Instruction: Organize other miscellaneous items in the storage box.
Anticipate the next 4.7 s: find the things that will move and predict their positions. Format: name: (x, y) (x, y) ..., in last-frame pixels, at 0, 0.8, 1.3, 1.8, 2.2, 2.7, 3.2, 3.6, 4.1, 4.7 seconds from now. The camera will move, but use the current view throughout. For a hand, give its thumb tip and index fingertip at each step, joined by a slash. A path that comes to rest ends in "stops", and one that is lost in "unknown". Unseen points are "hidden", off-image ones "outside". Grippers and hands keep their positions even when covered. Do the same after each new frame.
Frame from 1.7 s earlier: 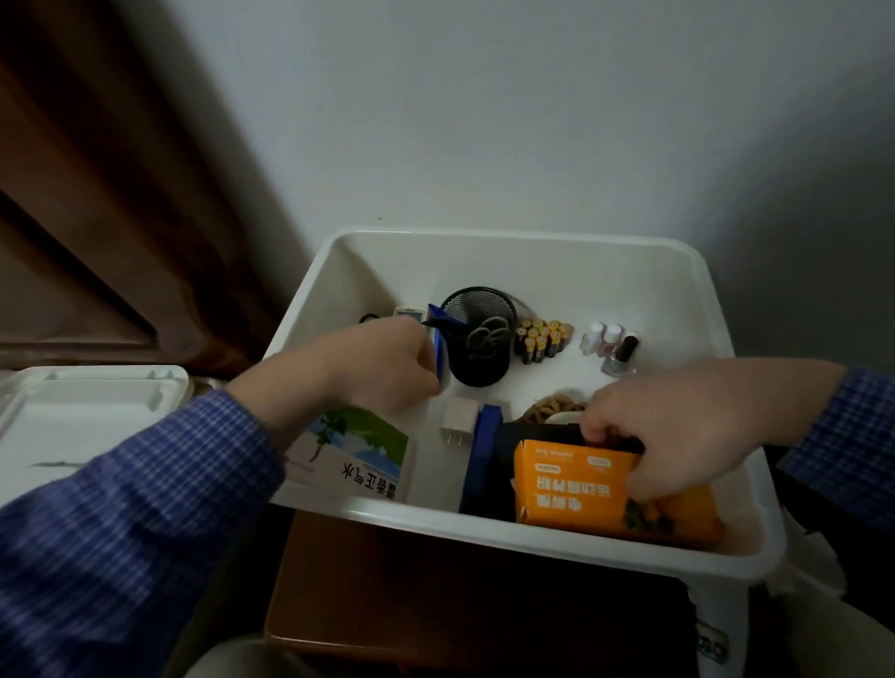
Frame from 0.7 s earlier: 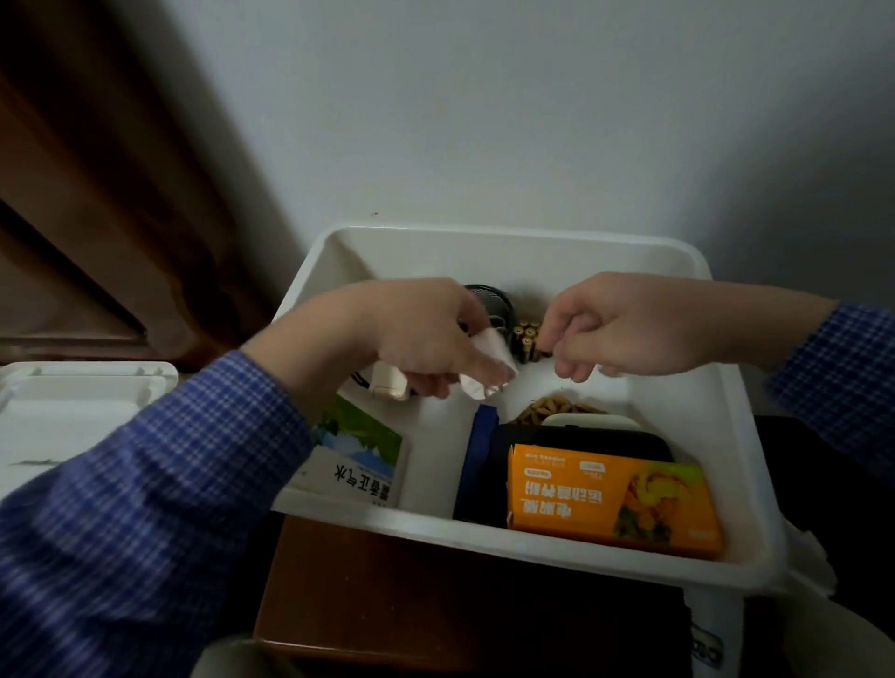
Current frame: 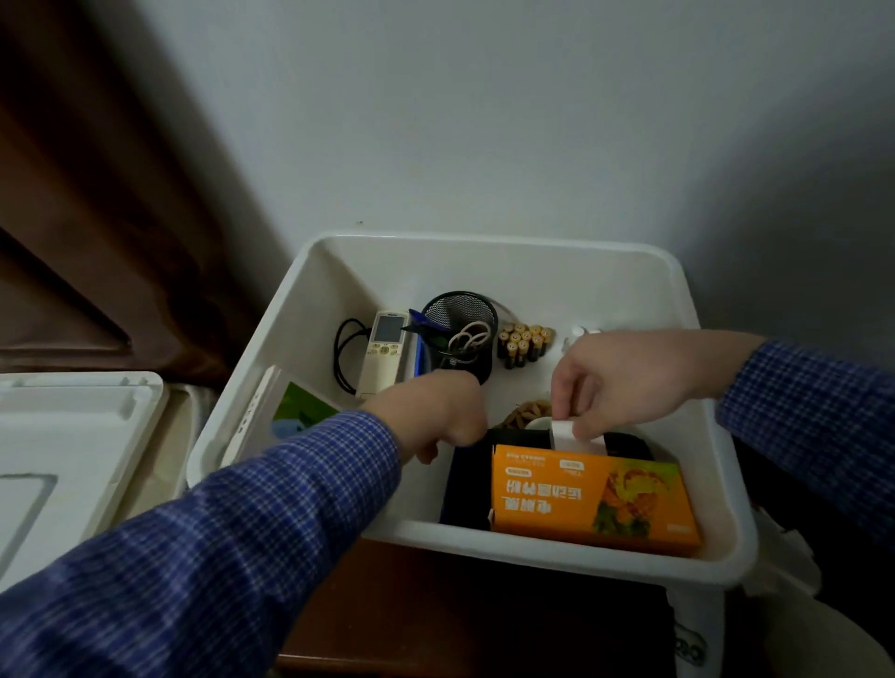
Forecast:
blue stapler: (463, 486) (442, 464) (553, 368) (545, 374) (528, 388) (470, 416) stops
green and white medicine box: (284, 415) (284, 415) (284, 415) (284, 415) (284, 415) (284, 415) (389, 463) (388, 480) (394, 487) (415, 484)
left hand: (468, 422)/(452, 421) (465, 416)/(453, 416) (523, 372)/(526, 360) (522, 368)/(513, 366) (500, 386)/(480, 393) (340, 450)/(321, 422) (364, 455)/(387, 439) (365, 453)/(370, 455) (365, 466)/(375, 462) (382, 509)/(407, 459)
right hand: (564, 433)/(551, 425) (558, 367)/(544, 372) (575, 357)/(554, 356) (559, 368)/(569, 363) (573, 379)/(567, 373) (516, 364)/(518, 369) (457, 399)/(446, 406) (439, 439)/(437, 446) (458, 454)/(437, 461) (455, 437)/(444, 461)

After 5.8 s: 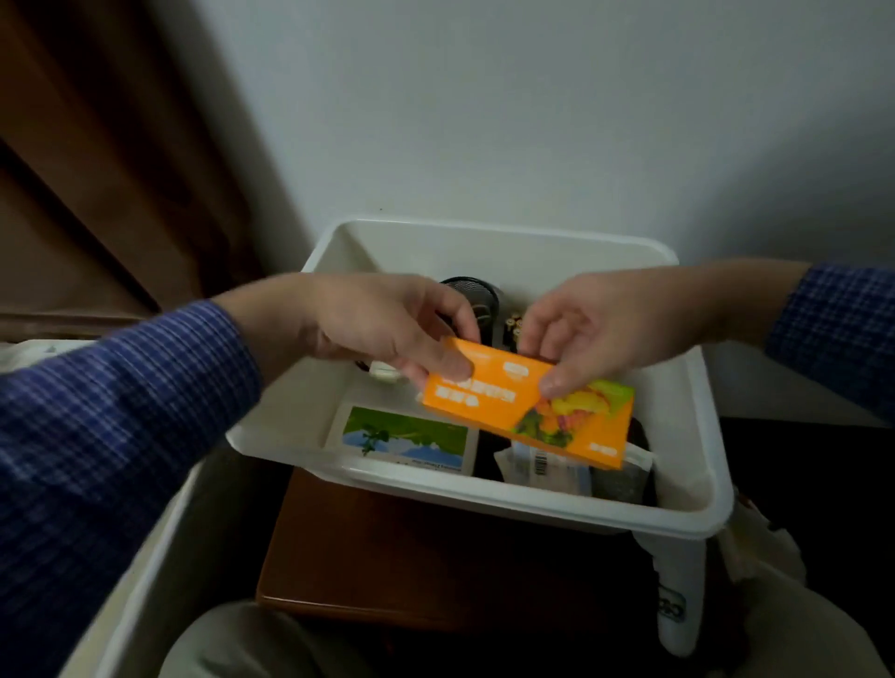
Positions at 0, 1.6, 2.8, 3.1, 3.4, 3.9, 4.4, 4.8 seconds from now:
orange box: (529, 401) (425, 455) stops
cream remote control: (385, 370) (392, 327) (397, 450) (374, 455) stops
small pale blue barcode box: (548, 468) (548, 468) (548, 468) (548, 468) (552, 467) (536, 453) (423, 344) (426, 384)
left hand: (464, 382)/(472, 356) (375, 360)/(376, 368) (368, 426)/(351, 445) (411, 400)/(390, 408) (552, 470)/(533, 442) (528, 432)/(512, 430) (405, 350)/(406, 342) (379, 419)/(373, 428)
right hand: (545, 400)/(519, 364) (388, 360)/(397, 356) (412, 415)/(398, 424) (542, 401)/(526, 389) (576, 446)/(550, 396) (580, 455)/(546, 403) (457, 350)/(471, 338) (436, 377)/(437, 369)

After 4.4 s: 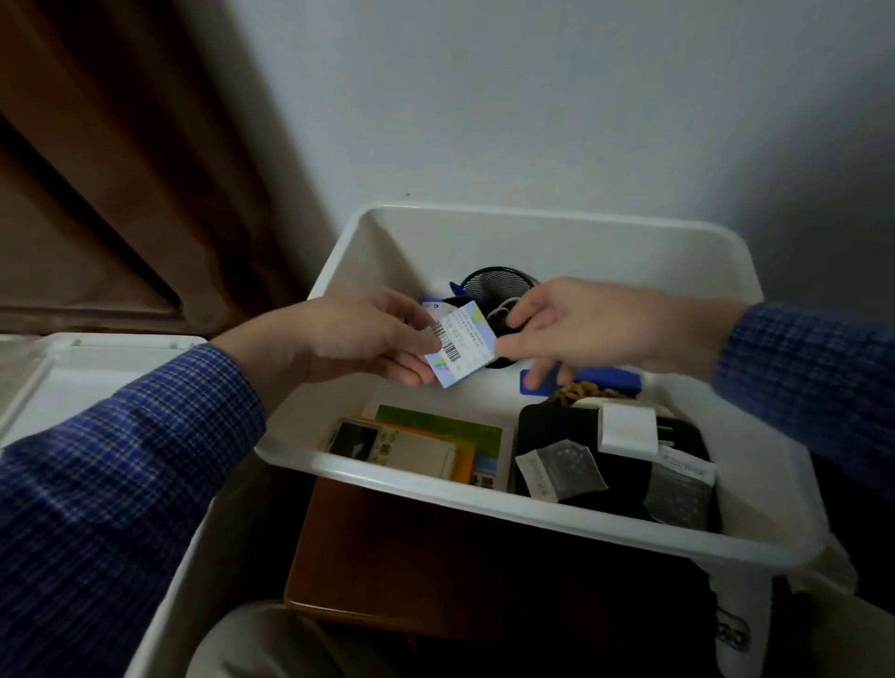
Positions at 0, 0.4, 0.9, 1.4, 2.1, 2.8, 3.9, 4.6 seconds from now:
small pale blue barcode box: (459, 344) (460, 385) (414, 389) (414, 387) (426, 393) stops
blue and white device with black cable: (438, 308) (438, 308) (438, 308) (438, 308) (438, 308) (419, 325) (429, 326) (428, 321)
left hand: (438, 348)/(437, 339) (408, 419)/(401, 429) (410, 400)/(396, 409) (420, 398)/(412, 397) (405, 398)/(394, 404) (404, 370)/(390, 378) (420, 387)/(412, 379) (420, 372)/(422, 369)
right hand: (494, 350)/(508, 335) (469, 375)/(468, 367) (428, 410)/(429, 396) (437, 392)/(435, 374) (448, 387)/(399, 360) (434, 393)/(447, 400) (495, 366)/(516, 372) (492, 374)/(514, 379)

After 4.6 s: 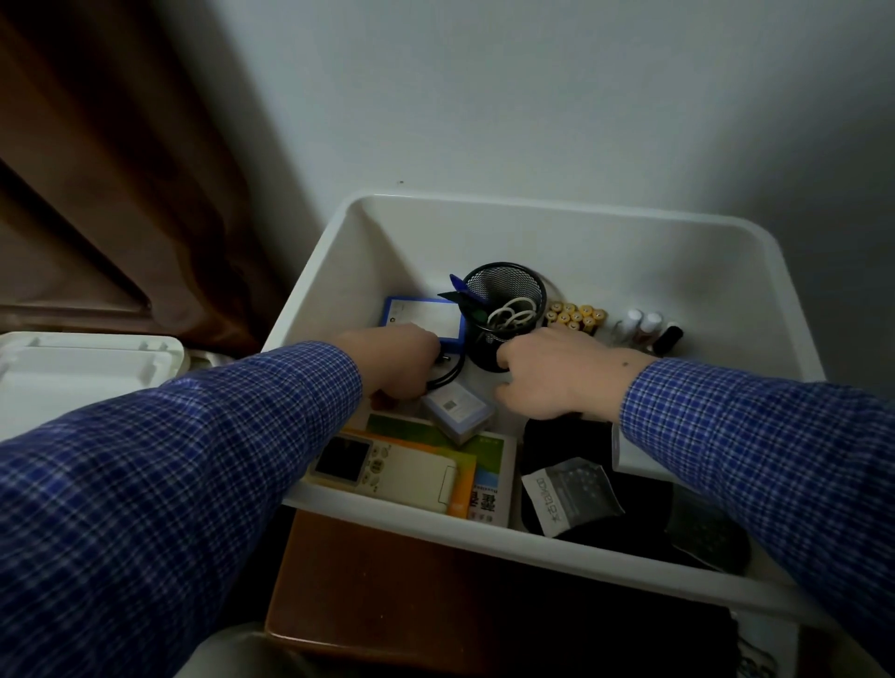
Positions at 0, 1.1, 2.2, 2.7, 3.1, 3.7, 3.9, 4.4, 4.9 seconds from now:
white plug adapter: (636, 456) hidden (644, 442) (626, 407) (454, 384) (391, 390) (394, 388) (387, 391) (380, 394)
small pale blue barcode box: (457, 410) (467, 407) hidden hidden hidden (484, 408) stops
left hand: (415, 376)/(417, 374) (413, 412)/(403, 407) (565, 484)/(528, 469) (563, 480)/(525, 484) (391, 396)/(378, 409) (363, 352)/(380, 365) (352, 350)/(364, 358) (354, 373)/(370, 379) (377, 382)/(392, 382)
right hand: (494, 381)/(518, 387) (488, 414)/(474, 397) (649, 476)/(649, 423) (632, 438)/(621, 386) (467, 400)/(461, 363) (393, 393)/(391, 389) (399, 392)/(403, 389) (395, 395)/(396, 386) (493, 368)/(472, 374)

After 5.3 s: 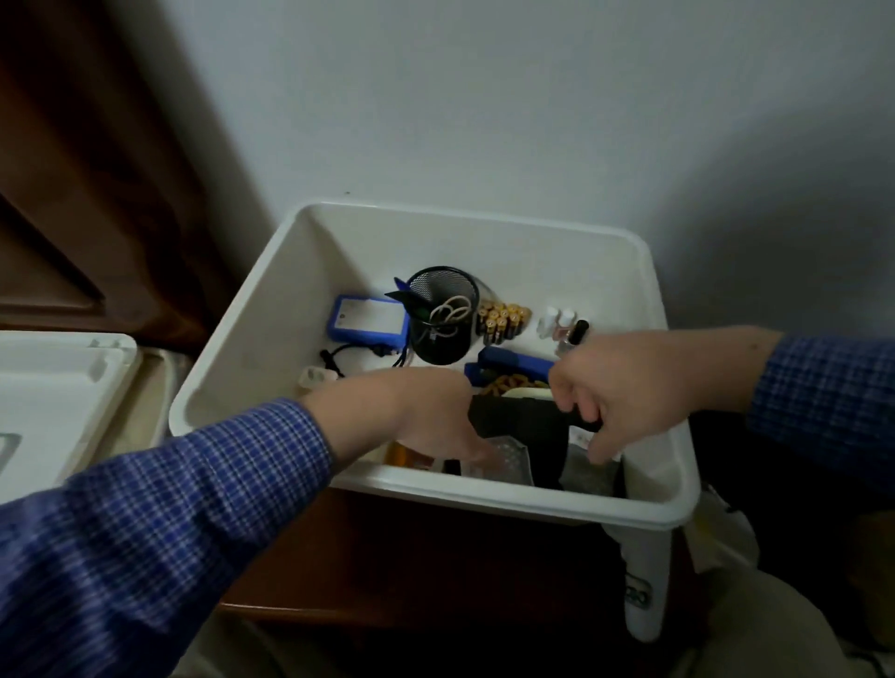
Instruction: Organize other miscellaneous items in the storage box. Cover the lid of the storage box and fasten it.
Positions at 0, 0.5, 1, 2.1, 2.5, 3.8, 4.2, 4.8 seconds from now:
small clear packet with white label: (503, 460) (503, 466) (500, 460) (307, 437) (316, 420) (301, 423) (301, 423) hidden
small clear packet with white label: (589, 463) (574, 461) (557, 406) (360, 438) (365, 438) (360, 431) (360, 431) hidden
left hand: (505, 455)/(461, 441) (493, 472)/(465, 443) (478, 458)/(477, 442) (317, 420)/(321, 418) (314, 397)/(300, 407) (290, 281)/(274, 265) (257, 303)/(240, 306) (192, 346)/(155, 334)
right hand: (588, 464)/(571, 421) (578, 462)/(576, 465) (545, 406)/(549, 393) (365, 434)/(350, 418) (372, 421)/(359, 414) (613, 323)/(632, 302) (645, 349)/(640, 359) (604, 316)/(637, 280)

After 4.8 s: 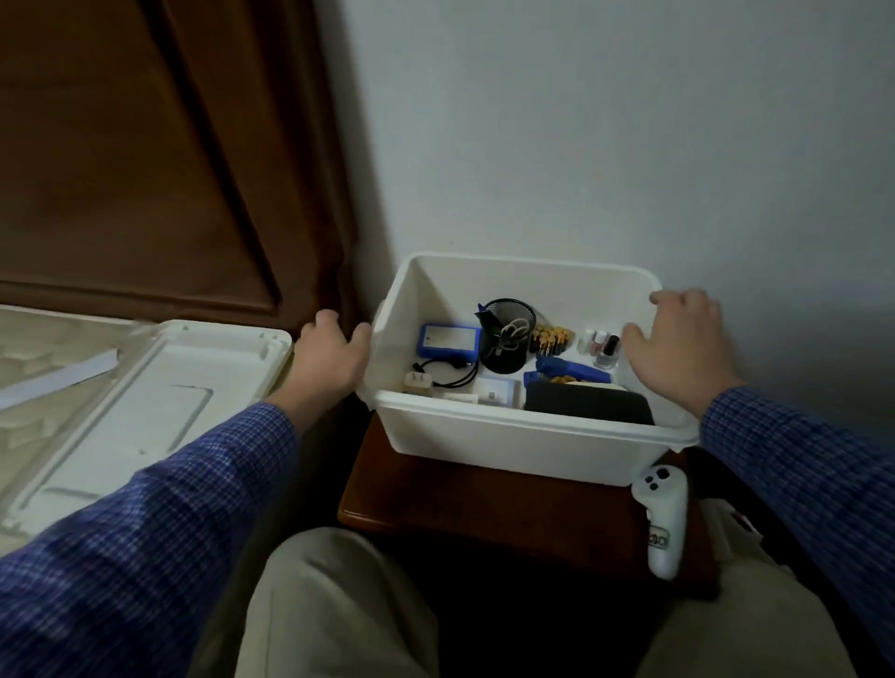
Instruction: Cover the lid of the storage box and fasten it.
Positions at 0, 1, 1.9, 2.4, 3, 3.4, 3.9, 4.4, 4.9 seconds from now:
white storage box lid: (147, 424) (134, 433) (23, 432) (137, 254) (521, 222) (608, 165) (540, 317) (522, 345) (524, 334)
left hand: (365, 324)/(335, 319) (118, 506)/(131, 515) outside outside (311, 192)/(317, 211) (348, 193)/(354, 218) (373, 299)/(381, 278) (393, 326)/(407, 307) (384, 315)/(383, 333)
right hand: (631, 323)/(655, 302) (194, 492)/(209, 495) (124, 478)/(142, 498) (411, 244)/(415, 268) (788, 155)/(702, 227) (871, 170)/(804, 162) (716, 329)/(706, 316) (664, 358)/(665, 346) (665, 350)/(660, 353)

